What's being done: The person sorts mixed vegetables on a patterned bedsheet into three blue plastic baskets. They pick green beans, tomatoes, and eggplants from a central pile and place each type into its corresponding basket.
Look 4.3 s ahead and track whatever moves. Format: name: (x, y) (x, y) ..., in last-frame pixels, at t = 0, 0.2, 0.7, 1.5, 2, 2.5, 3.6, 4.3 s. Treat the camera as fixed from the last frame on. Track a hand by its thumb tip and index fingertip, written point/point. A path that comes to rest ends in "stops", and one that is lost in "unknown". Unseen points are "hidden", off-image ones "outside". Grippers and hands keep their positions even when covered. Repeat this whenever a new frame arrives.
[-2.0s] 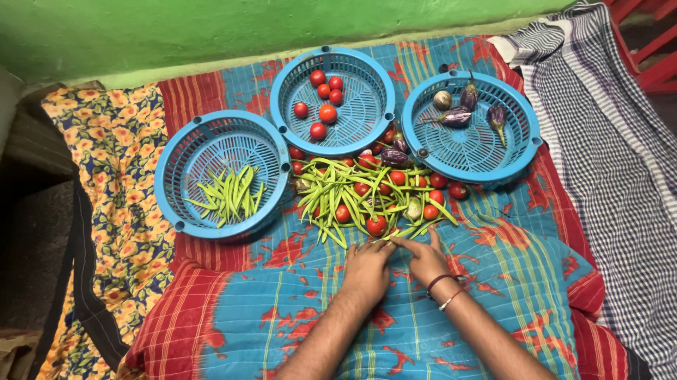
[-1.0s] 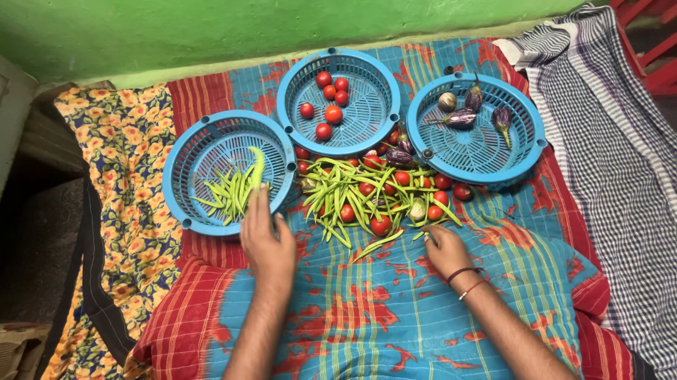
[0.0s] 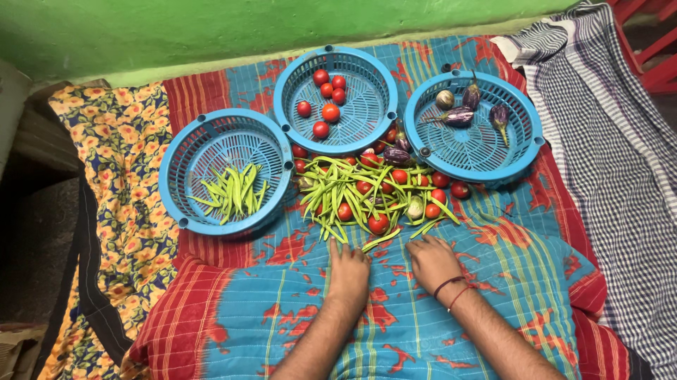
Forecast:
green bean: (381, 240) (381, 240) (381, 240) (381, 240) (387, 246) (391, 253) (244, 166) hidden
left hand: (358, 286)/(363, 256) (361, 273)/(368, 247) (263, 213)/(262, 189) (363, 272)/(370, 250) (376, 267)/(386, 252) (381, 264)/(391, 244) (262, 214)/(238, 182) (330, 262)/(335, 244)
right hand: (413, 255)/(409, 247) (414, 255)/(409, 247) (413, 255)/(408, 247) (411, 256)/(404, 247) (401, 246)/(394, 240) (399, 250)/(390, 244) (437, 229)/(432, 223) (429, 240)/(419, 231)

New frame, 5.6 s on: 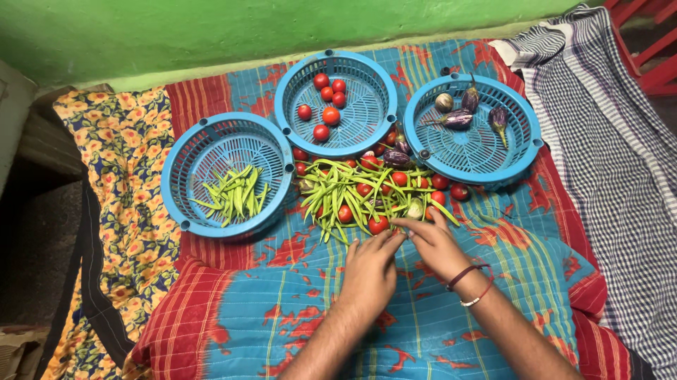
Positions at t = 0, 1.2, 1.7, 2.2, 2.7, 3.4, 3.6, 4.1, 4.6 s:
green bean: (402, 229) (265, 161) hidden hidden hidden hidden hidden hidden hidden
green bean: hidden (391, 245) (391, 245) (391, 245) (357, 224) hidden hidden hidden hidden
green bean: (446, 213) (446, 213) (446, 213) (446, 213) (446, 213) (446, 213) (446, 213) (444, 208) (445, 199)
left hand: (389, 260)/(400, 232) (280, 209)/(276, 182) (360, 268)/(373, 247) (376, 286)/(380, 258) (352, 249)/(357, 231) (298, 239)/(298, 224) (301, 245)/(302, 230) (306, 248)/(304, 231) (327, 248)/(328, 230)
right hand: (410, 234)/(394, 221) (414, 226)/(407, 221) (412, 239)/(408, 230) (405, 256)/(403, 252) (412, 252)/(408, 245) (417, 249)/(412, 240) (445, 233)/(441, 224) (455, 226)/(445, 217) (459, 211)/(452, 204)

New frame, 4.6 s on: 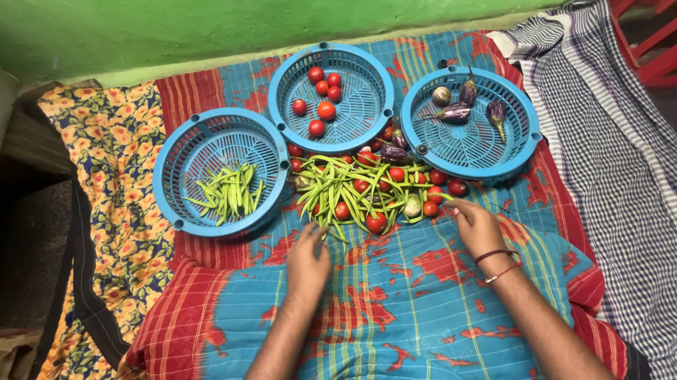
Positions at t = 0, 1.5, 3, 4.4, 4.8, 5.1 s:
left hand: (323, 246)/(325, 228) (350, 218)/(354, 186) (347, 245)/(354, 222) (360, 243)/(366, 219) (366, 259)/(382, 223) (375, 254)/(386, 218)
right hand: (455, 207)/(448, 200) (407, 204)/(393, 191) (430, 216)/(424, 210) (391, 216)/(380, 207) (401, 211)/(388, 203) (401, 213)/(386, 206)

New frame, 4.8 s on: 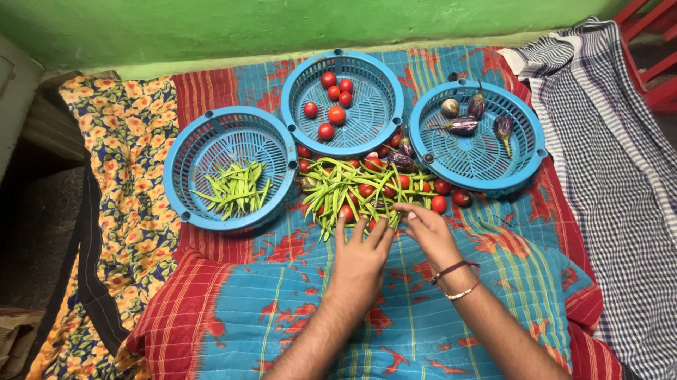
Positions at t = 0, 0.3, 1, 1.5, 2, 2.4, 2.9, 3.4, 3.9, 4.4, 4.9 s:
green bean: (397, 218) (394, 219) (250, 148) hidden hidden hidden hidden hidden hidden hidden hidden
green bean: hidden hidden hidden hidden hidden (411, 221) (398, 225) (317, 194) hidden hidden hidden
left hand: (373, 261)/(390, 225) (382, 256)/(395, 221) (269, 209)/(254, 178) (302, 243)/(302, 213) (304, 247)/(311, 215) (354, 257)/(362, 227) (383, 243)/(393, 218) (314, 230)/(319, 203) (255, 218)/(251, 191) (308, 248)/(306, 224) (303, 248)/(303, 225)
right hand: (409, 215)/(396, 206) (409, 217)/(395, 209) (439, 221)/(435, 216) (428, 242)/(421, 230) (431, 239)/(423, 228) (424, 234)/(414, 224) (403, 247)/(395, 232) (439, 229)/(435, 219) (436, 243)/(430, 231) (418, 246)/(408, 230) (422, 243)/(410, 229)

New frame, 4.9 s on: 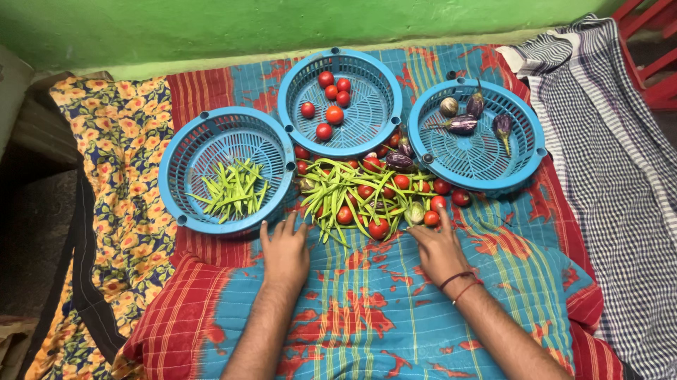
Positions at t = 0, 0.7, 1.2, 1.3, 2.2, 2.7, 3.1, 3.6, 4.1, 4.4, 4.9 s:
green bean: hidden (419, 195) (403, 209) (404, 210) (405, 222) (409, 227) (409, 224) (327, 207) (263, 194) hidden hidden
left hand: (303, 249)/(303, 225) (356, 252)/(369, 227) (370, 249)/(387, 220) (374, 250)/(391, 221) (393, 259)/(407, 225) (393, 268)/(410, 237) (388, 266)/(404, 234) (339, 234)/(339, 213) (278, 220)/(268, 196) (304, 247)/(303, 230) (307, 253)/(310, 225)
right hand: (423, 242)/(410, 229) (441, 215)/(434, 198) (440, 217)/(425, 203) (437, 216)/(422, 201) (428, 226)/(413, 211) (433, 224)/(412, 209) (433, 226)/(414, 209) (443, 218)/(433, 207) (443, 232)/(436, 223) (425, 249)/(418, 242) (421, 248)/(407, 235)

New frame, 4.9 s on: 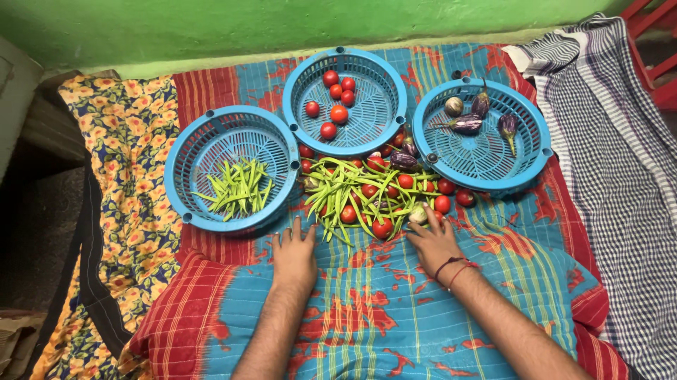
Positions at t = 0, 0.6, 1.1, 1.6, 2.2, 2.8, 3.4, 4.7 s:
green bean: hidden hidden (421, 210) (424, 215) (410, 213) (325, 200) (257, 189) hidden
left hand: (309, 253)/(312, 225) (305, 253)/(316, 221) (392, 268)/(407, 237) (399, 260)/(418, 227) (396, 256)/(411, 223) (354, 247)/(367, 214) (272, 214)/(268, 189) (313, 249)/(316, 229)
right hand: (423, 248)/(409, 235) (434, 225)/(428, 214) (462, 202)/(448, 195) (466, 203)/(445, 195) (451, 216)/(430, 202) (447, 214)/(438, 201) (430, 246)/(426, 239) (427, 216)/(420, 206)

